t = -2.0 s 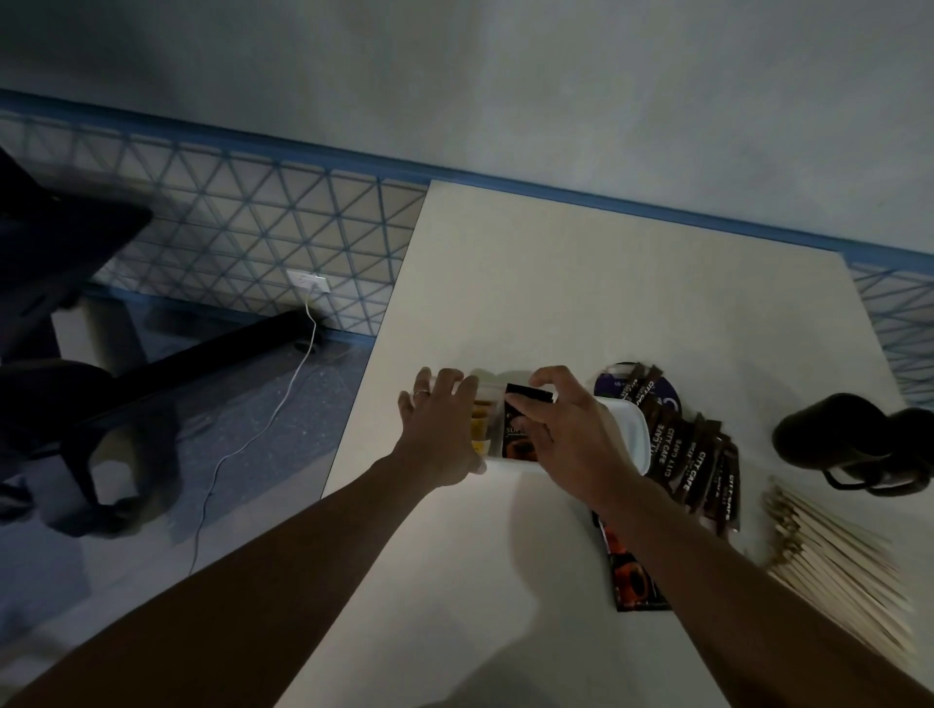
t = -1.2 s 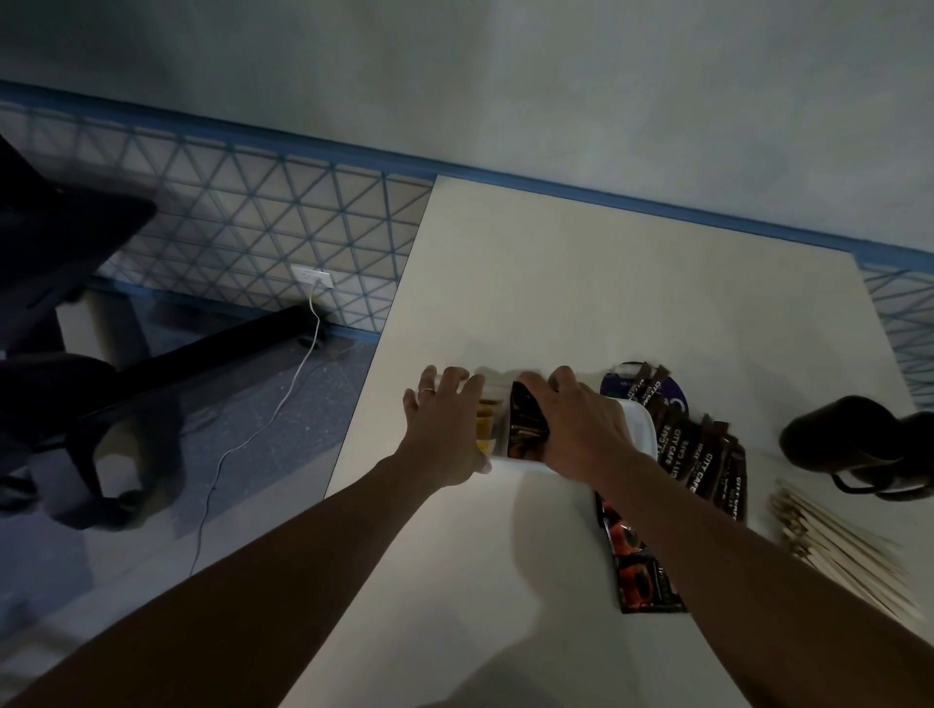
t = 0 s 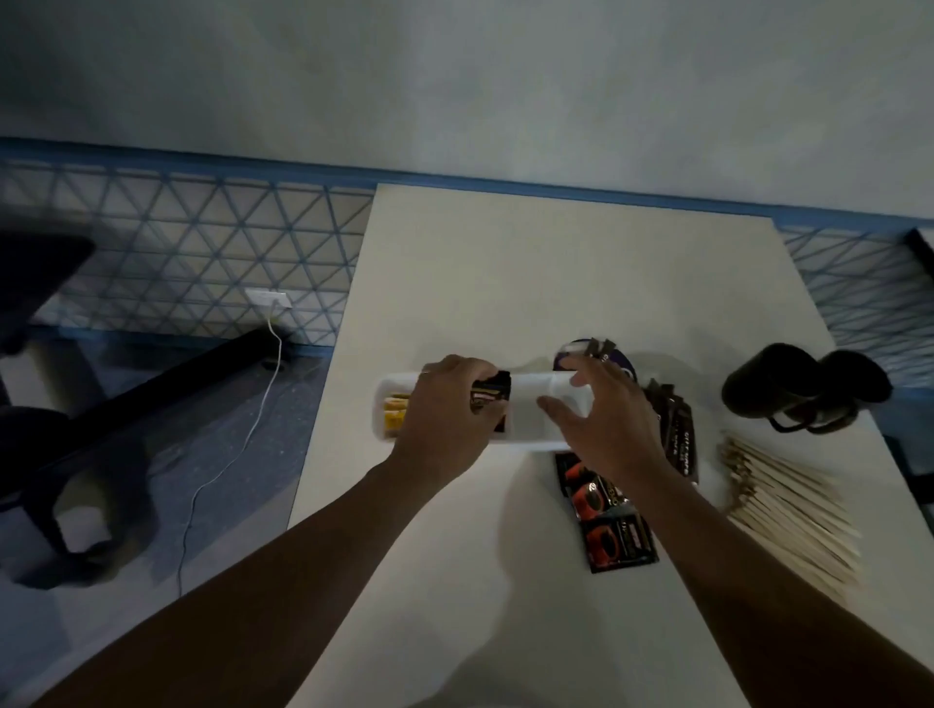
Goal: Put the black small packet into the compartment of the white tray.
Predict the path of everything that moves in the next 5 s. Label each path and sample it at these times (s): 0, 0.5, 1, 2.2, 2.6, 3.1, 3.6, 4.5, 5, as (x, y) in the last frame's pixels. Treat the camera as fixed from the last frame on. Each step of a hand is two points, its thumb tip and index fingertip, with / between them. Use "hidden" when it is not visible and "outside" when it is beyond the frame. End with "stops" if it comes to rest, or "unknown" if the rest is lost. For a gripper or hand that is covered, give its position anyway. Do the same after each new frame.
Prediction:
bunch of small black packets: (616, 537) (616, 537) (621, 532) (610, 523) (599, 492) (544, 443) (510, 404) (490, 402) (490, 413)
left hand: (501, 402)/(493, 367) (602, 508)/(601, 466) (607, 507)/(603, 469) (601, 501)/(606, 487) (599, 464)/(613, 457) (541, 441)/(546, 423) (498, 403)/(506, 394) (459, 448)/(423, 363) (456, 451)/(429, 371)
right hand: (543, 398)/(563, 362) (633, 511)/(652, 489) (616, 552)/(656, 530) (616, 515)/(623, 520) (621, 453)/(615, 458) (573, 419)/(555, 387) (519, 415)/(521, 421) (499, 410)/(507, 413) (505, 416)/(501, 408)

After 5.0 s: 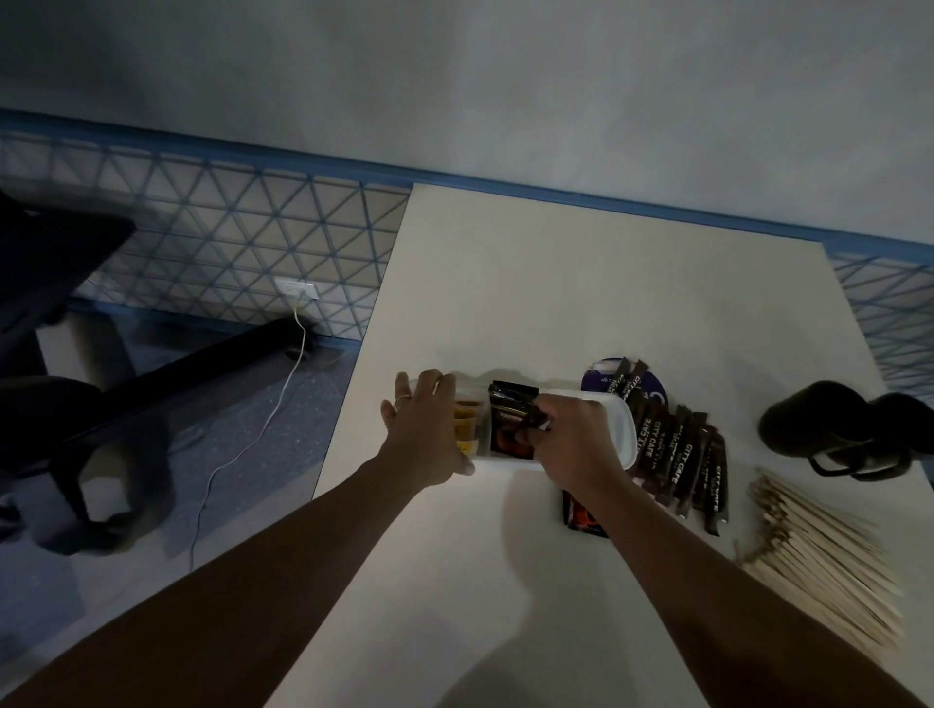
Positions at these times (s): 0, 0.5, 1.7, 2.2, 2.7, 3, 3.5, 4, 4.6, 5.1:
bunch of small black packets: (582, 515) (582, 515) (582, 515) (582, 515) (598, 508) (597, 511) (595, 536) (568, 507) (521, 424) (512, 423)
left hand: (476, 465)/(452, 380) (477, 466)/(453, 380) (474, 465)/(451, 377) (529, 446)/(517, 405) (587, 550)/(593, 486) (588, 558)/(586, 497) (590, 560)/(575, 501) (556, 501)/(551, 507) (509, 436)/(524, 427) (481, 455)/(453, 370)
right hand: (528, 433)/(525, 423) (537, 420)/(531, 412) (508, 439)/(522, 377) (619, 438)/(626, 421) (608, 521)/(625, 472) (604, 522)/(618, 475) (599, 547)/(612, 527) (573, 487)/(582, 471) (548, 429)/(535, 446) (539, 420)/(542, 435)

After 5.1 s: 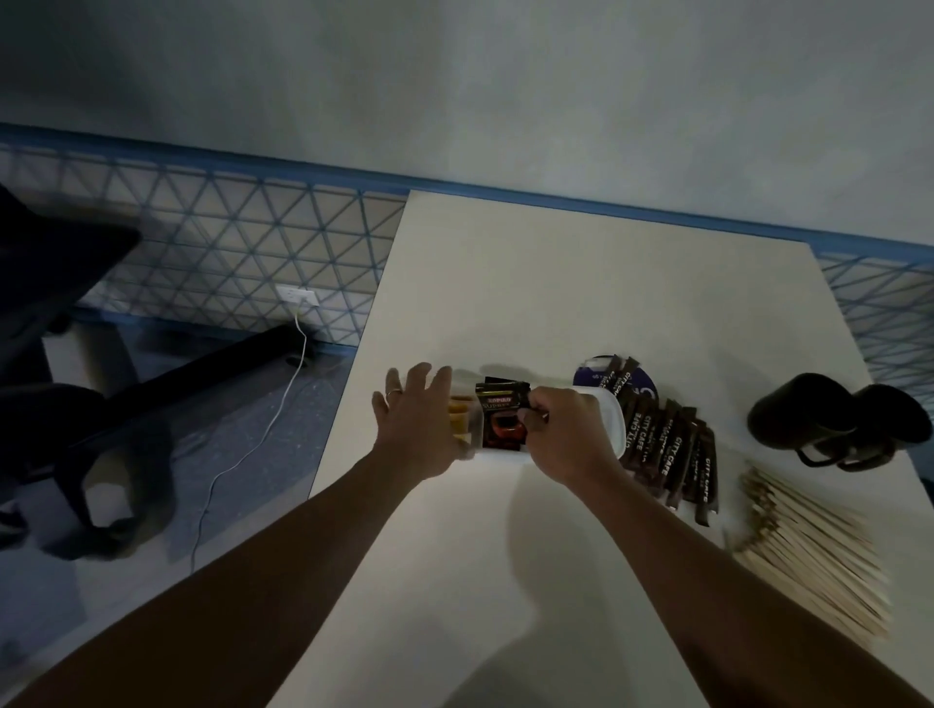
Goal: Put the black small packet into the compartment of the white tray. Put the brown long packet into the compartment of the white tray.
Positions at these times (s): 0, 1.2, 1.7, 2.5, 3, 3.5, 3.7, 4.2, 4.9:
bunch of long brown packets: (619, 375) (619, 375) (619, 375) (619, 375) (622, 376) (613, 378) (619, 379) (618, 373) (645, 317)
bunch of long brown packets: (705, 472) (705, 472) (705, 472) (705, 472) (706, 466) (702, 467) (702, 464) (707, 438) (731, 399)
left hand: (473, 447)/(446, 365) (468, 452)/(445, 369) (472, 448)/(446, 368) (622, 375)/(603, 369) (622, 385)/(606, 367) (627, 399)/(608, 378) (619, 398)/(614, 384) (635, 390)/(618, 377) (672, 320)/(657, 324)
right hand: (529, 412)/(532, 426) (532, 419)/(516, 418) (550, 427)/(537, 419) (709, 489)/(700, 498) (703, 457)/(709, 462) (699, 447)/(706, 448) (697, 444)/(703, 443) (705, 423)/(697, 435) (725, 371)/(707, 379)

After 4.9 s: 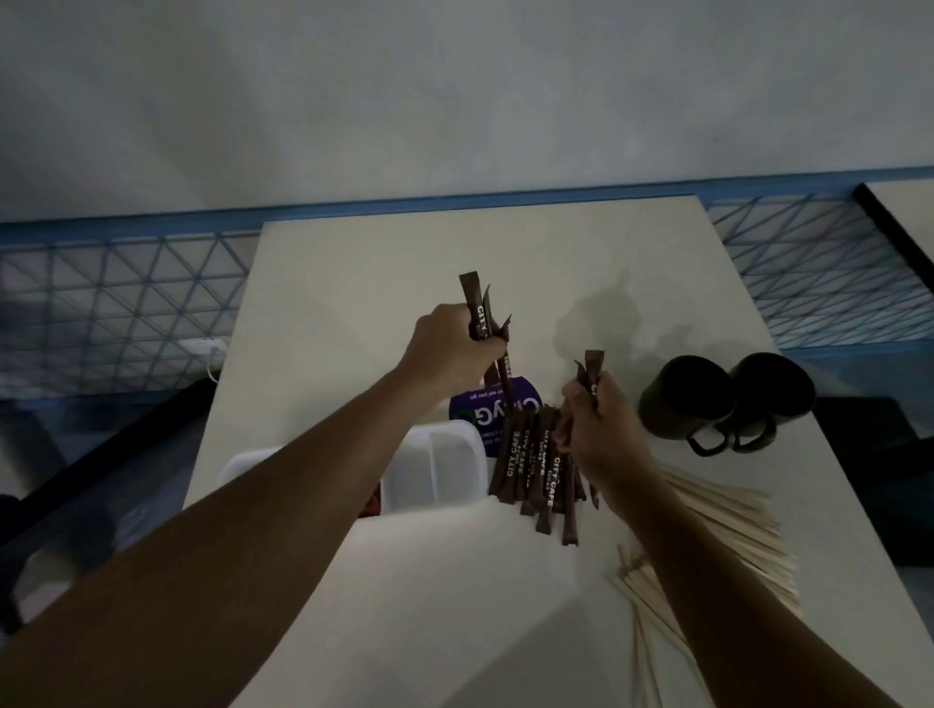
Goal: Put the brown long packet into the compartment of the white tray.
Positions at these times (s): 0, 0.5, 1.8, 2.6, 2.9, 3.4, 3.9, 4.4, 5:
bunch of long brown packets: (487, 333) (392, 405) (379, 462) (388, 439) stops
bunch of long brown packets: (590, 409) (469, 379) (401, 460) (413, 436) stops
bunch of long brown packets: (511, 455) (511, 455) (511, 455) (511, 455) (511, 455) (516, 479) (518, 478) (526, 473) (543, 438)
bunch of long brown packets: (566, 489) (566, 489) (566, 489) (566, 489) (566, 489) (575, 465) (574, 461) (569, 450) (586, 446)
left hand: (501, 338)/(492, 343) (404, 402)/(399, 403) (370, 436)/(360, 399) (516, 418)/(501, 400) (518, 435)/(514, 431) (522, 439)/(512, 423) (511, 444)/(512, 428) (511, 438)/(512, 422) (532, 431)/(526, 423)
right hand: (574, 381)/(560, 392) (460, 348)/(446, 358) (422, 399)/(404, 389) (567, 458)/(573, 459) (565, 476)/(575, 488) (566, 457)/(585, 466) (563, 456)/(572, 456) (561, 453)/(568, 452) (567, 431)/(573, 437)

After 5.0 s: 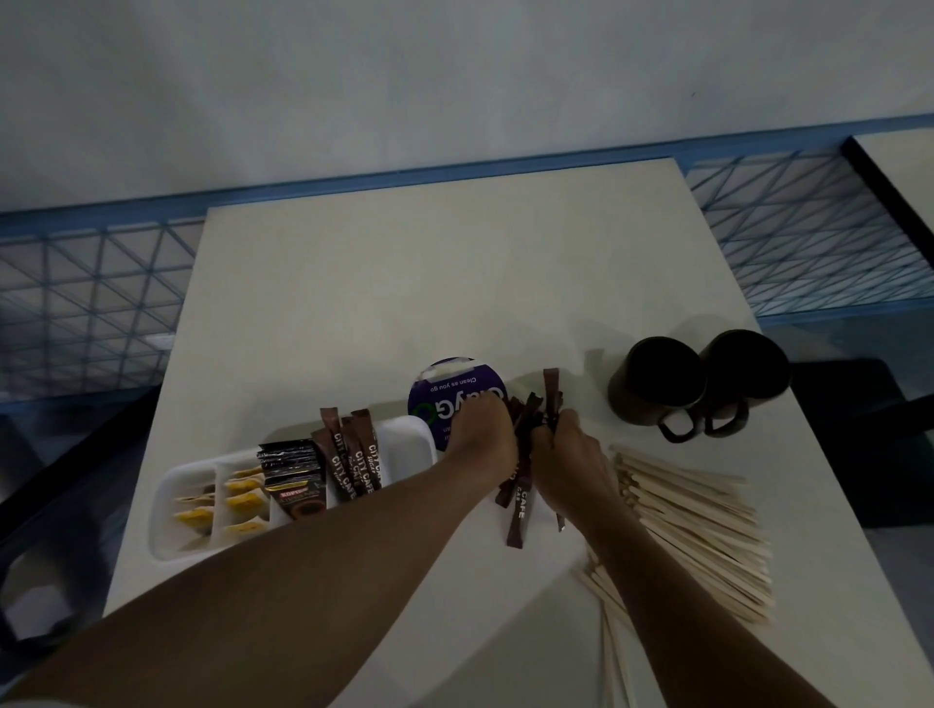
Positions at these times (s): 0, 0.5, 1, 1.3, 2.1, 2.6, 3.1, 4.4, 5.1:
bunch of long brown packets: (512, 428) (511, 402) (494, 389) (448, 392) (291, 441) (299, 445) (299, 474) (331, 472) hidden
bunch of long brown packets: (552, 438) (563, 439) (552, 433) (512, 407) (377, 375) (361, 398) (341, 458) (361, 462) hidden
left hand: (497, 424)/(492, 415) (509, 398)/(499, 389) (494, 364)/(512, 383) (453, 363)/(477, 381) (293, 424)/(310, 412) (307, 435)/(318, 420) (289, 427)/(291, 399) (320, 449)/(325, 411) (335, 389)/(339, 365)
right hand: (533, 422)/(540, 428) (548, 421)/(541, 424) (534, 423)/(522, 420) (493, 399)/(480, 377) (344, 359)/(344, 381) (326, 386)/(341, 407) (339, 414)/(333, 413) (354, 445)/(347, 428) (417, 427)/(422, 411)

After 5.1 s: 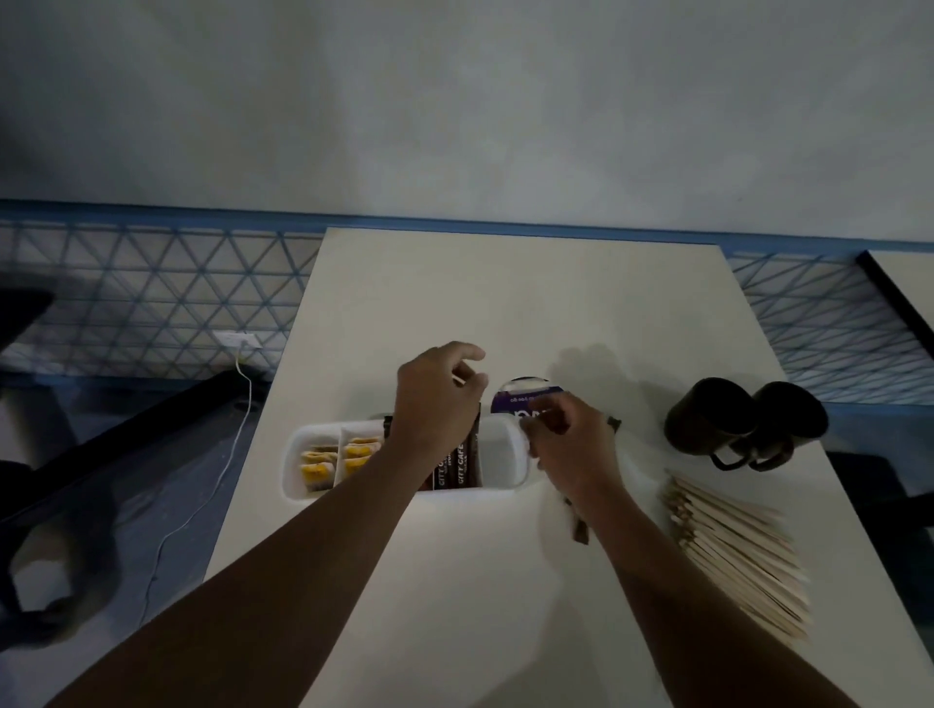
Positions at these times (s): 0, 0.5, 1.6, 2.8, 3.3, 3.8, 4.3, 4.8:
bunch of long brown packets: (583, 453) (583, 453) (585, 455) (558, 379) (456, 413) (447, 440) stops
bunch of long brown packets: (587, 514) (587, 514) (631, 455) (622, 415) (503, 411) (461, 442) stops
left hand: (482, 370)/(485, 353) (599, 410)/(594, 390) (580, 439)/(571, 428) (571, 383)/(556, 383) (477, 421)/(466, 420) (452, 443)/(439, 424) (451, 435)/(450, 389) (451, 429)/(438, 382)
right hand: (526, 417)/(530, 406) (586, 490)/(604, 480) (607, 459)/(618, 454) (603, 409)/(604, 404) (488, 408)/(491, 412) (477, 439)/(476, 415) (472, 433)/(454, 404) (484, 444)/(482, 396)

